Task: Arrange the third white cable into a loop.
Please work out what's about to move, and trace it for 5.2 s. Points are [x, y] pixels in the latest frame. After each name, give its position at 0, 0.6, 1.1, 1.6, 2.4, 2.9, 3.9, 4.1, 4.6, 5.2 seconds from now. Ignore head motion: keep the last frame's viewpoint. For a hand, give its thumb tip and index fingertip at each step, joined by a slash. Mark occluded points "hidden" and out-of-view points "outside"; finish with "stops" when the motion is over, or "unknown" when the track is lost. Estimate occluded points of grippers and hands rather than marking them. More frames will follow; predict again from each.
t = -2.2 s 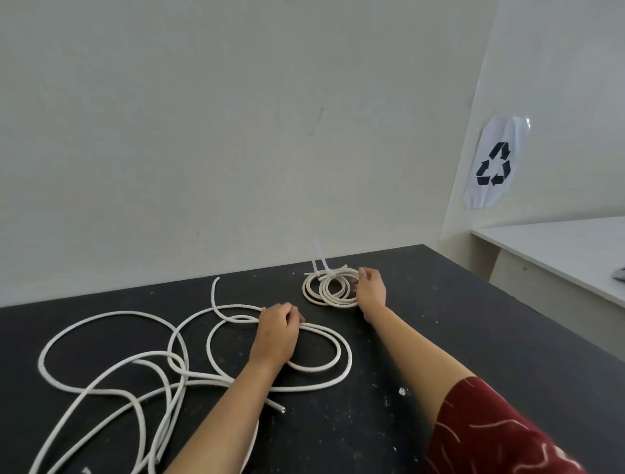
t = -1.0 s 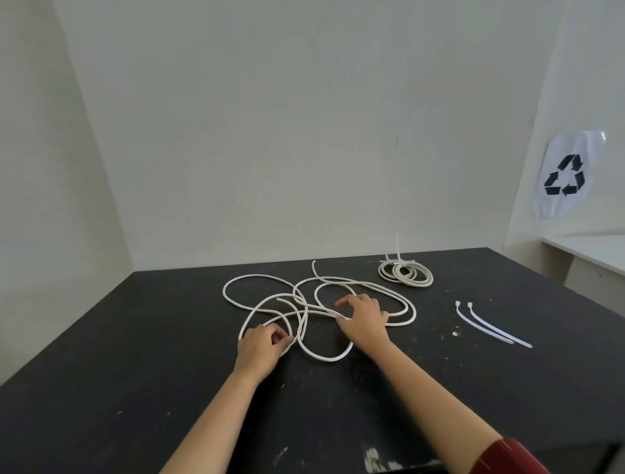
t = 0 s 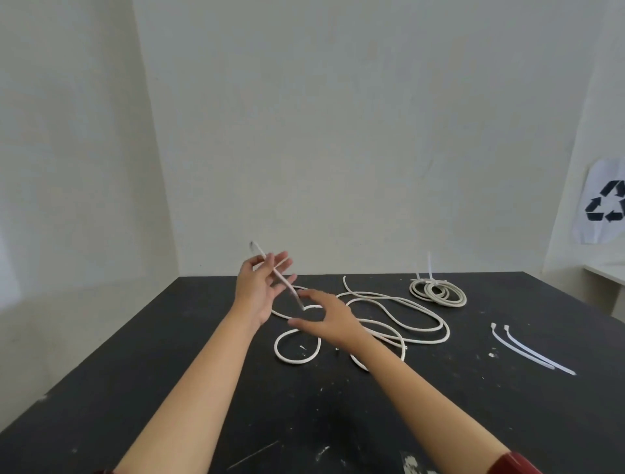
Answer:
long white cable: [337, 311] [333, 290] [331, 302] [321, 294] [311, 319] [308, 293] [305, 297] [306, 304] [293, 278] [289, 267]
left hand: [273, 255]/[271, 255] [314, 277]/[316, 288] [288, 288]/[294, 290] [291, 295]/[294, 296] [298, 293]/[300, 307] [278, 274]/[290, 269] [274, 259]/[296, 285] [284, 279]/[300, 286] [260, 240]/[262, 253] [253, 228]/[263, 237]
right hand: [289, 320]/[293, 296] [343, 238]/[332, 237] [346, 271]/[335, 263] [327, 286]/[320, 287] [306, 297]/[303, 298] [313, 278]/[306, 299] [308, 262]/[304, 282] [301, 270]/[304, 284] [312, 301]/[313, 310] [324, 301]/[323, 295]

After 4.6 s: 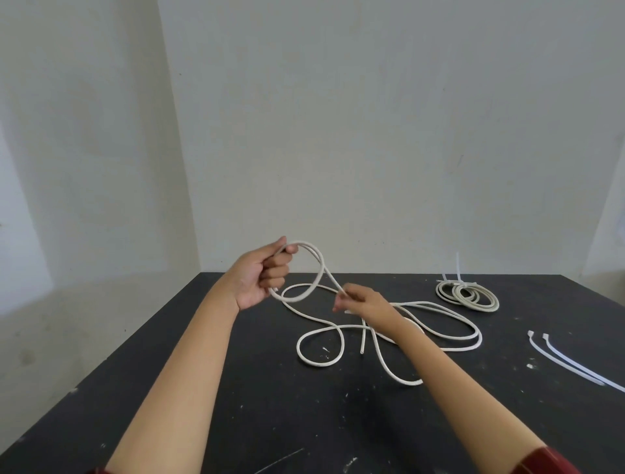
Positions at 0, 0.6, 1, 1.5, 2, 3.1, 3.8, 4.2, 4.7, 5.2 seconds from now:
long white cable: [317, 279] [313, 266] [318, 225] [314, 225] [264, 267] [313, 292] [294, 278] [276, 277] [291, 307] [322, 308]
left hand: [286, 240]/[288, 253] [277, 226]/[288, 235] [282, 175]/[296, 185] [273, 178]/[275, 196] [237, 232]/[232, 251] [206, 273]/[214, 284] [255, 242]/[262, 261] [246, 244]/[255, 253] [276, 258]/[284, 263] [313, 278]/[315, 289]
right hand: [337, 303]/[338, 312] [350, 304]/[349, 297] [326, 359]/[315, 352] [349, 319]/[333, 306] [349, 321]/[344, 325] [431, 318]/[428, 315] [326, 312]/[325, 296] [313, 310]/[301, 307] [312, 336]/[298, 317] [331, 322]/[316, 312]

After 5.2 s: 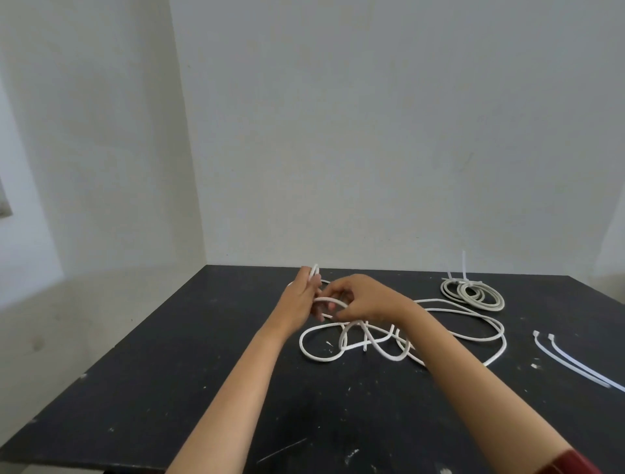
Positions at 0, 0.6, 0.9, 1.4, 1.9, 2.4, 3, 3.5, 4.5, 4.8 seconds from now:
long white cable: [327, 303] [330, 286] [322, 289] [320, 297] [338, 295] [342, 299] [364, 311] [412, 260] [440, 307] [437, 302]
left hand: [319, 273]/[320, 284] [321, 270]/[305, 279] [307, 259]/[292, 286] [309, 258]/[294, 277] [326, 265]/[326, 275] [331, 265]/[336, 278] [363, 263]/[353, 266] [411, 290]/[435, 331] [417, 266]/[427, 266] [422, 262]/[432, 261]
right hand: [336, 317]/[321, 306] [335, 298]/[353, 299] [352, 331]/[378, 336] [394, 319]/[387, 319] [379, 272]/[370, 285] [353, 268]/[347, 284] [369, 265]/[372, 286] [420, 218]/[432, 230] [480, 231]/[461, 285] [480, 226]/[458, 281]

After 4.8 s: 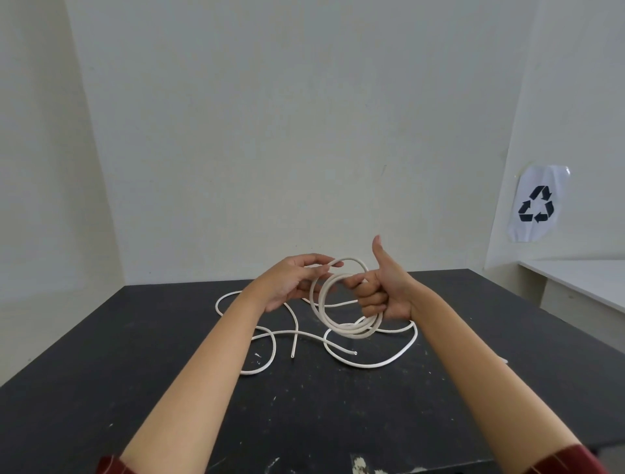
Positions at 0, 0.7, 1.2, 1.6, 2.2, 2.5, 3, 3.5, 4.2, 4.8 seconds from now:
long white cable: [347, 303] [336, 304] [330, 310] [324, 300] [289, 276] [277, 253] [243, 257] [262, 265] [297, 294] [299, 295]
left hand: [332, 267]/[342, 265] [333, 269]/[340, 279] [332, 266]/[335, 264] [320, 263]/[320, 288] [270, 239]/[270, 260] [248, 228]/[255, 243] [228, 239]/[234, 239] [270, 248]/[270, 255] [292, 252]/[290, 279] [287, 232]/[272, 242]
right hand: [379, 231]/[362, 282] [355, 236]/[345, 283] [349, 237]/[334, 292] [341, 256]/[336, 280] [328, 271]/[325, 291] [299, 337]/[307, 317] [309, 298]/[290, 297] [286, 265]/[268, 265] [296, 239]/[289, 272] [295, 252]/[296, 268]

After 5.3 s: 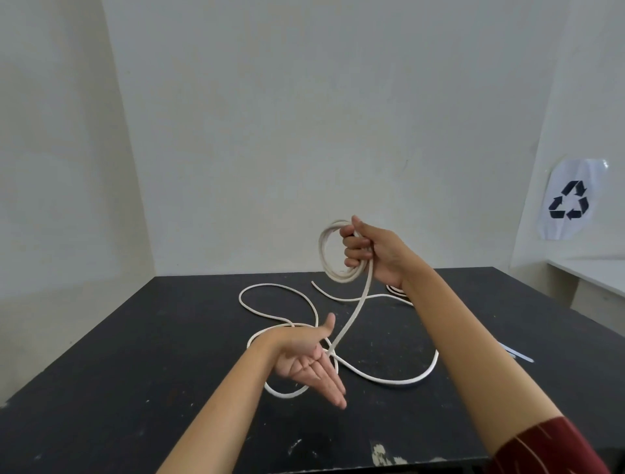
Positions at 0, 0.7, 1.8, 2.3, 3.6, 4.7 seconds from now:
long white cable: [345, 254] [342, 295] [329, 296] [323, 288] [302, 298] [259, 257]
left hand: [337, 311]/[340, 390] [292, 262]/[305, 267] [329, 264]/[334, 270] [315, 251]/[315, 268] [298, 252]/[312, 277] [238, 217]/[247, 235]
right hand: [350, 217]/[349, 233] [341, 256]/[350, 269] [358, 218]/[326, 279] [330, 233]/[320, 279] [311, 264]/[295, 265] [335, 323]/[314, 318]

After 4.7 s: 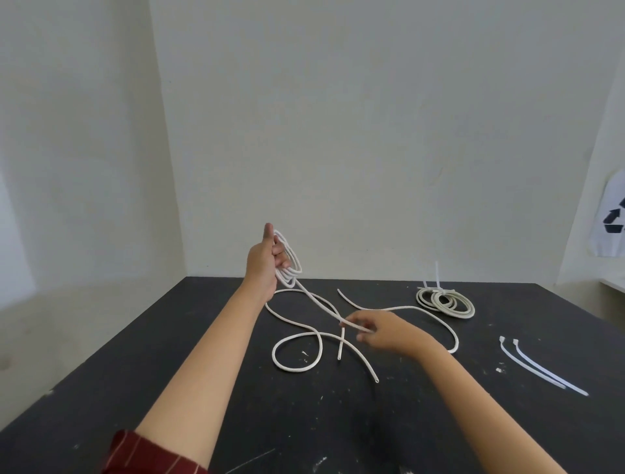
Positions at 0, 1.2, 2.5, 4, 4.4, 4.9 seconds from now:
long white cable: [288, 264] [341, 296] [297, 263] [348, 305] [389, 249] [413, 277]
left hand: [269, 224]/[278, 241] [334, 253]/[344, 288] [282, 220]/[288, 236] [341, 221]/[337, 240] [357, 288]/[386, 343] [355, 272]/[364, 272]
right hand: [364, 336]/[342, 330] [346, 256]/[347, 255] [350, 271]/[322, 272] [350, 265]/[348, 283] [400, 209]/[395, 223] [423, 234]/[422, 248]

